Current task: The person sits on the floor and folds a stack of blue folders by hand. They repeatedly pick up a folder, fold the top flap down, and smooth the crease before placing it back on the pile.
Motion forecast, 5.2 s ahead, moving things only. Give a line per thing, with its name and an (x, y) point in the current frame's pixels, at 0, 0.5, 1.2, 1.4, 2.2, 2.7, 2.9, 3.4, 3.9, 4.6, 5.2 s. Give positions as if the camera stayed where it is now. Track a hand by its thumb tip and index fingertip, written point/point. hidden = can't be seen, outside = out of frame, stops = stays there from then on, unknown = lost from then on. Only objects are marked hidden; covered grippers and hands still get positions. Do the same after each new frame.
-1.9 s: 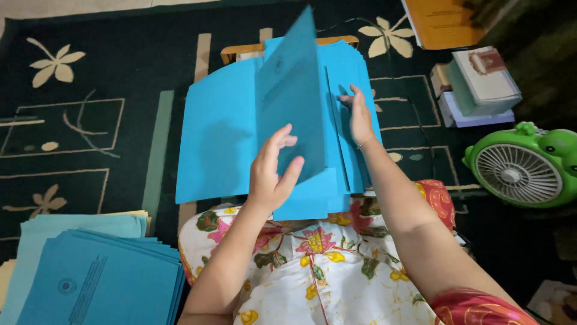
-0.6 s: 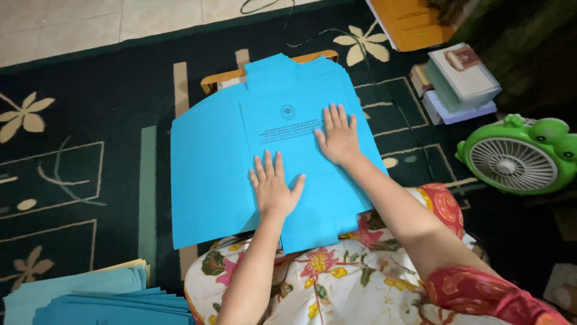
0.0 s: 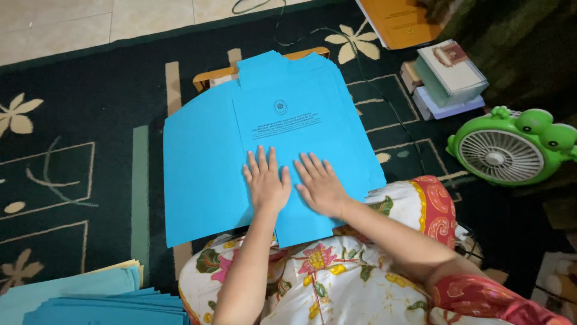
left hand: (285, 169)/(272, 150) (288, 174)/(274, 153) (288, 173)/(273, 153) (288, 174)/(273, 153) (284, 172)/(272, 151) (285, 173)/(274, 151) (288, 173)/(276, 151) (296, 175)/(280, 154) (295, 173)/(275, 154) (272, 132)/(246, 120) (319, 215)/(328, 184)
right hand: (299, 187)/(296, 163) (288, 98)/(292, 83) (329, 184)/(338, 160) (314, 198)/(314, 172) (308, 219)/(305, 178) (319, 215)/(307, 181) (318, 206)/(310, 176) (284, 113)/(282, 95) (316, 135)/(322, 116) stops

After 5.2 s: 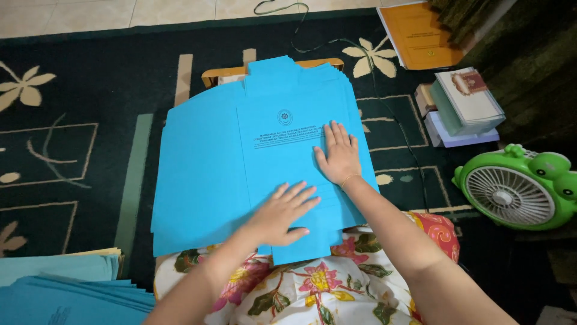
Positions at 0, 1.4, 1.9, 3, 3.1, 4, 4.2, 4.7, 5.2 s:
blue paper folder with printed cover: (293, 161) (298, 154) (295, 157) (298, 198) (297, 202) outside outside outside (68, 310)
left hand: (307, 231)/(321, 200) (301, 217)/(314, 180) (281, 125)/(255, 109) (258, 238)/(248, 225) (260, 243)/(251, 229) (192, 309)/(181, 288) outside outside outside
right hand: (315, 147)/(326, 128) (317, 148)/(326, 130) (317, 148)/(327, 131) (360, 217)/(369, 205) (358, 222)/(368, 205) (312, 270)/(306, 244) (202, 285)/(198, 277) outside (227, 237)/(218, 220)

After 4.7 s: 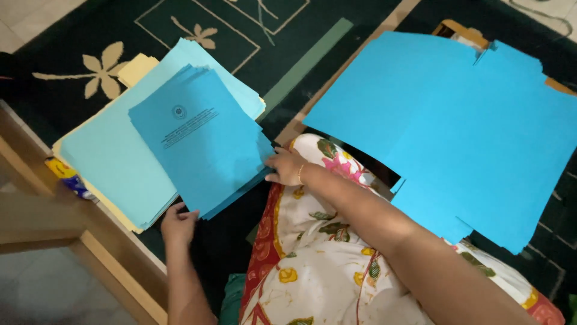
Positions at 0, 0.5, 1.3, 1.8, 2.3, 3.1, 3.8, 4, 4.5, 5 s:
blue paper folder with printed cover: (200, 140) (373, 100) stops
left hand: (198, 212)/(184, 205) (288, 161)/(274, 143) (469, 159)/(460, 123) (470, 161)/(459, 122) (467, 158)/(458, 120) (474, 161)/(459, 123) (466, 160)/(456, 122) (464, 160)/(455, 122) (454, 149)/(449, 124) (448, 147)/(451, 124)
right hand: (265, 178)/(266, 165) (404, 156)/(408, 139) (503, 170)/(534, 171) (531, 110)/(563, 116) (503, 208)/(545, 224) (518, 104)/(549, 106) (489, 219)/(508, 201) (462, 250)/(496, 225) (486, 200)/(510, 195) (441, 174)/(469, 156)

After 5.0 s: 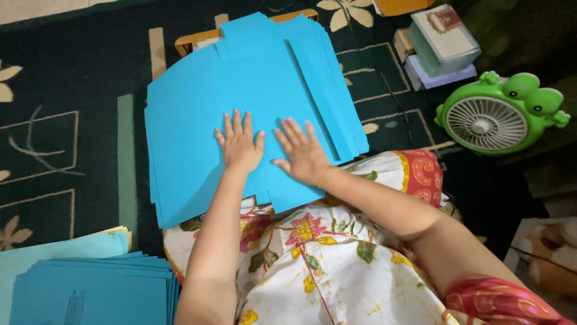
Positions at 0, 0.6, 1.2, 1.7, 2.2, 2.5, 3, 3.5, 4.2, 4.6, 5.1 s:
blue paper folder with printed cover: (245, 126) (245, 122) (249, 121) (250, 120) (239, 117) (237, 114) (239, 118) (238, 122) (235, 119) (232, 125) (263, 89)
left hand: (262, 134)/(248, 116) (249, 74)/(226, 63) (255, 58)/(237, 48) (272, 61)/(256, 43) (265, 130)/(240, 116) (270, 142)/(245, 128) (290, 62)/(280, 45) (242, 79)/(223, 66) (176, 194)/(162, 205) (130, 193)/(116, 186) (288, 135)/(278, 108)
right hand: (272, 163)/(275, 130) (293, 153)/(303, 102) (293, 150)/(303, 101) (292, 149)/(302, 101) (292, 150)/(302, 101) (291, 148)/(301, 100) (292, 148)/(303, 100) (292, 150)/(303, 100) (290, 151)/(301, 104) unknown

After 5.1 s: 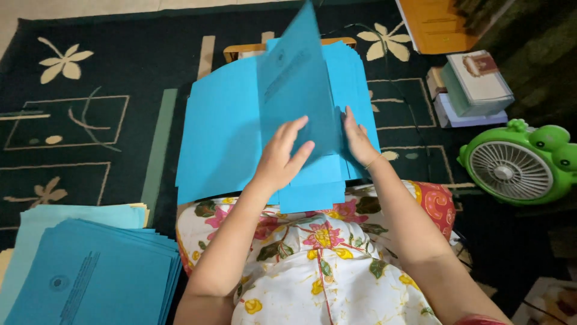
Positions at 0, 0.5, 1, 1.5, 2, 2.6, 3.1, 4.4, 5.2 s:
blue paper folder with printed cover: (296, 99) (308, 118) (305, 118) (305, 114) (307, 115) (307, 123) (306, 118) stops
left hand: (311, 143)/(306, 117) (307, 145)/(291, 121) (308, 143)/(292, 121) (305, 140)/(287, 118) (293, 138)/(287, 119) (295, 140)/(288, 121) (296, 138)/(288, 120) (312, 101)/(298, 82) (292, 140)/(274, 120)
right hand: (345, 117)/(346, 107) (329, 123)/(337, 102) (300, 72)/(311, 58) (332, 140)/(342, 117) (299, 138)/(301, 117) (323, 78)/(335, 65) (337, 161)/(347, 141) (328, 99)/(341, 86) (329, 97)/(343, 84)

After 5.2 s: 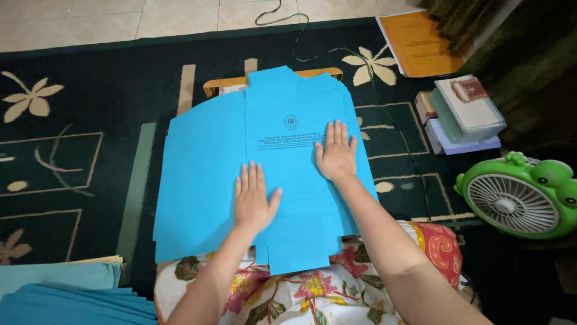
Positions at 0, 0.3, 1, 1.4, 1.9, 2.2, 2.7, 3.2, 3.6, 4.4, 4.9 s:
blue paper folder with printed cover: (298, 165) (298, 165) (298, 166) (298, 165) (299, 166) (299, 169) (301, 168) (303, 169) (292, 181) outside outside
left hand: (279, 192)/(259, 169) (305, 221)/(291, 191) (271, 123)/(257, 108) (282, 205)/(264, 179) (312, 169)/(301, 146) (291, 120)/(278, 104) (287, 206)/(264, 184) (261, 230)/(240, 220) (249, 245)/(241, 233) outside outside
right hand: (317, 142)/(330, 126) (317, 142)/(330, 126) (319, 143)/(332, 127) (318, 143)/(330, 127) (319, 145)/(332, 128) (320, 145)/(333, 128) (317, 145)/(330, 128) (358, 202)/(368, 197) (352, 243)/(360, 224) outside (198, 304)/(177, 292)

